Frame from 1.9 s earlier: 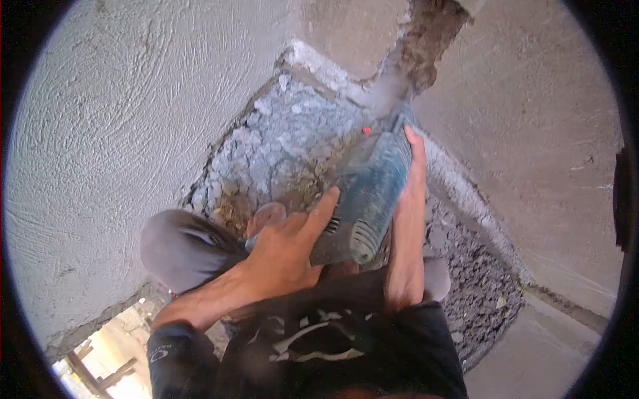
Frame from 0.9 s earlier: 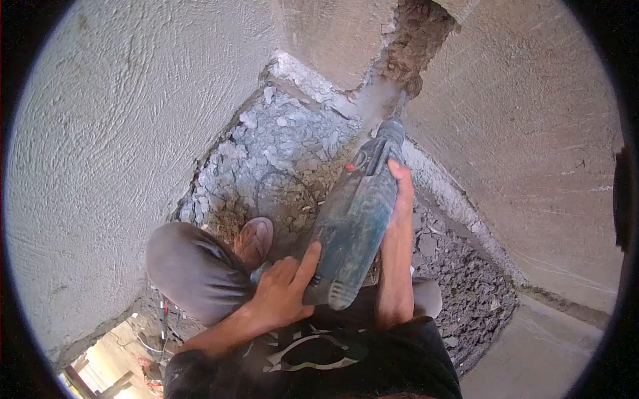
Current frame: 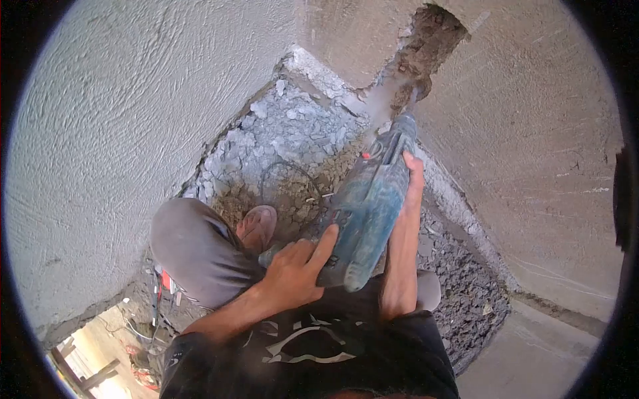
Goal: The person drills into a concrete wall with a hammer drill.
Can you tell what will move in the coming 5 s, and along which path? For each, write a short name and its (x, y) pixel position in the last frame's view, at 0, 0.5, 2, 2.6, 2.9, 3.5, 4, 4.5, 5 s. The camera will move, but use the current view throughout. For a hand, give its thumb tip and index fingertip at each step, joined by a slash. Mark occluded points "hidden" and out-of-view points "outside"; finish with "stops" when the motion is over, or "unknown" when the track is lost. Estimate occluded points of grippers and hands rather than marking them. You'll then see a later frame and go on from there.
blue-gray hammer drill: (369, 207) (353, 214) (346, 230) (353, 213) (356, 216) (362, 202) (343, 233) (358, 230) (354, 213)
left hand: (322, 280)/(336, 221) (303, 286)/(306, 230) (284, 309)/(277, 266) (293, 289)/(281, 248) (297, 291)/(291, 252) (305, 280)/(307, 227) (297, 308)/(283, 262) (313, 304)/(304, 264) (314, 289)/(298, 239)
right hand: (409, 153)/(381, 142) (389, 167)/(363, 158) (385, 200)/(365, 179) (392, 181)/(380, 161) (395, 181)/(381, 162) (397, 158)/(376, 148) (384, 197)/(377, 170) (398, 186)/(393, 164) (397, 170)/(392, 156)

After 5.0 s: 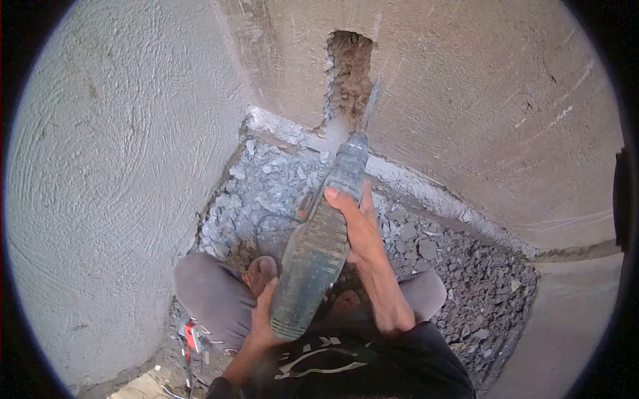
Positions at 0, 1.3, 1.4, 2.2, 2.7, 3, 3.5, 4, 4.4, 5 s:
blue-gray hammer drill: (321, 237) (357, 227) (358, 226) (335, 236) (317, 247) (325, 259) (309, 231) (313, 238) (318, 259) (308, 240)
left hand: (311, 313)/(288, 274) (350, 326)/(321, 269) (355, 326)/(325, 269) (323, 317)/(296, 269) (308, 323)/(278, 287) (314, 322)/(287, 279) (301, 313)/(274, 275) (306, 314)/(278, 278) (308, 313)/(283, 277) (315, 317)/(276, 289)
right hand: (333, 190)/(338, 180) (365, 158)/(358, 164) (366, 159)/(359, 164) (343, 189)/(341, 173) (321, 220)/(336, 187) (334, 208)/(349, 179) (315, 179)/(294, 188) (329, 189)/(303, 183) (339, 271)/(318, 202) (327, 191)/(291, 189)

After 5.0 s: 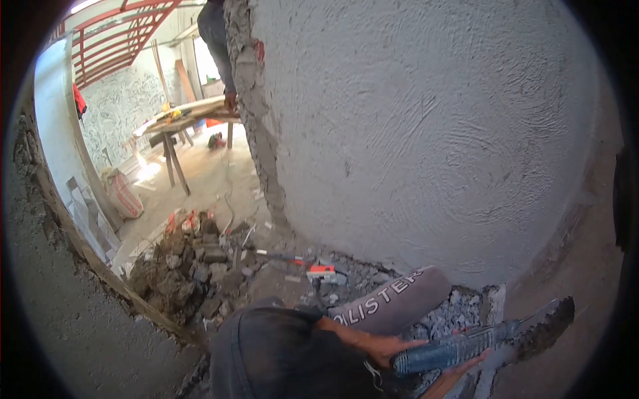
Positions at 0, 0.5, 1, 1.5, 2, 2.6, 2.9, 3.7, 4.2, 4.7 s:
blue-gray hammer drill: (459, 349) (463, 356) (461, 359) (463, 358) (475, 357) (464, 351) (469, 350) (463, 340) (469, 340) (474, 340)
left hand: (392, 370)/(429, 337) (392, 373)/(430, 345) (389, 372)/(430, 349) (396, 370)/(432, 348) (390, 374)/(431, 341) (378, 365)/(417, 338) (389, 367)/(425, 339) (373, 343)/(391, 338) (389, 347)/(399, 340) (398, 353)/(417, 347)
right hand: (491, 348)/(481, 330) (495, 354)/(486, 337) (492, 361)/(486, 335) (497, 366)/(485, 333) (506, 365)/(493, 335) (503, 355)/(490, 338) (503, 354)/(492, 341) (500, 337)/(492, 339) (503, 339)/(495, 342) (503, 339)/(499, 342)

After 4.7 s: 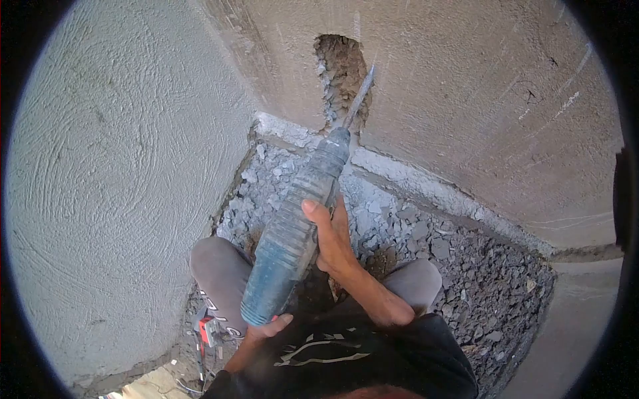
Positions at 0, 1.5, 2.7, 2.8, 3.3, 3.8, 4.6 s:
blue-gray hammer drill: (296, 224) (287, 240) (301, 212) (323, 215) (310, 231) (310, 237) (299, 221)
left hand: (289, 320)/(287, 291) (288, 328)/(280, 302) (305, 312)/(276, 267) (333, 317)/(284, 261) (319, 326)/(285, 276) (317, 332)/(279, 284) (286, 323)/(245, 268)
right hand: (307, 202)/(315, 183) (305, 204)/(307, 182) (324, 157)/(316, 154) (347, 144)/(323, 155) (315, 209)/(321, 181) (315, 224)/(315, 191) (332, 199)/(287, 185)

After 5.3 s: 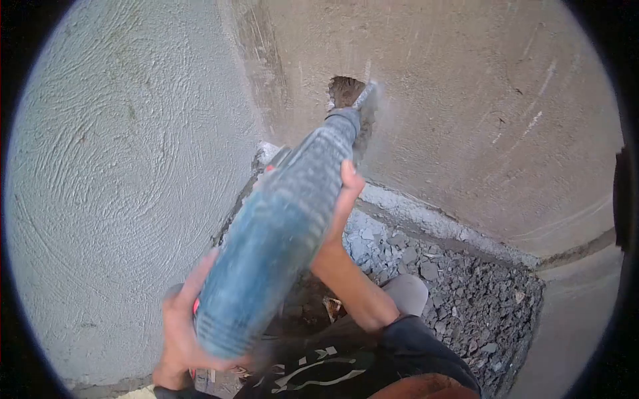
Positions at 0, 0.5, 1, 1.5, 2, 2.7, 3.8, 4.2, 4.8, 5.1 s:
blue-gray hammer drill: (283, 217) (303, 211) (269, 150) (233, 170) (297, 96) (265, 146) (318, 212) (329, 209) (323, 196) (312, 209)
left hand: (255, 348)/(214, 254) (256, 318)/(197, 241) (240, 305)/(168, 179) outside/(120, 174) (224, 327)/(113, 150) (214, 261)/(162, 139) (282, 281)/(278, 264) (293, 263)/(294, 254) (280, 256)/(283, 243) (267, 266)/(269, 242)
right hand: (357, 163)/(283, 163) (373, 158)/(299, 148) (377, 119)/(307, 97) (390, 118)/(304, 87) (403, 114)/(316, 64) (370, 114)/(303, 88) (350, 198)/(305, 179) (359, 209)/(319, 180) (360, 188)/(318, 166) (345, 197)/(311, 186)

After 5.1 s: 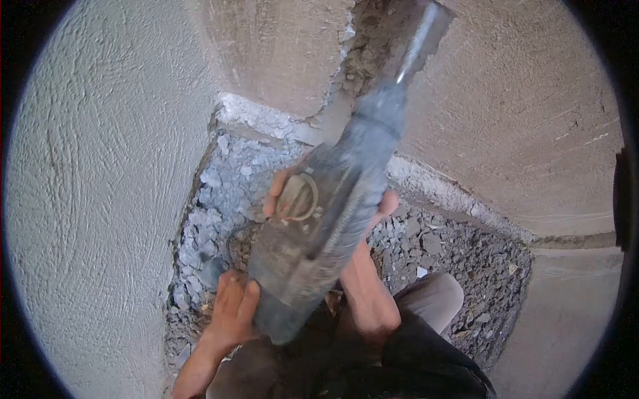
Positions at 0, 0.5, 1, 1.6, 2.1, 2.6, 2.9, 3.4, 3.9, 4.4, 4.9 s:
blue-gray hammer drill: (323, 217) (322, 231) (319, 227) (311, 223) (304, 237) (334, 224) (322, 226) (338, 262) (389, 269) (383, 259) (371, 247)
left hand: (262, 311)/(260, 286) (275, 315)/(267, 300) (274, 341)/(253, 300) (249, 359)/(212, 311) (275, 321)/(260, 289) (300, 319)/(291, 279) (292, 339)/(264, 273) outside/(276, 347) (393, 354)/(379, 328) (379, 348)/(379, 323) (366, 342)/(367, 332)
right hand: (378, 196)/(313, 171) (379, 210)/(307, 190) (414, 173)/(333, 185) (445, 148)/(345, 162) (351, 206)/(290, 196) (401, 199)/(328, 180) (375, 195)/(332, 167) (467, 203)/(373, 174) (450, 259)/(414, 192) (426, 250)/(413, 175) (419, 242)/(403, 164)

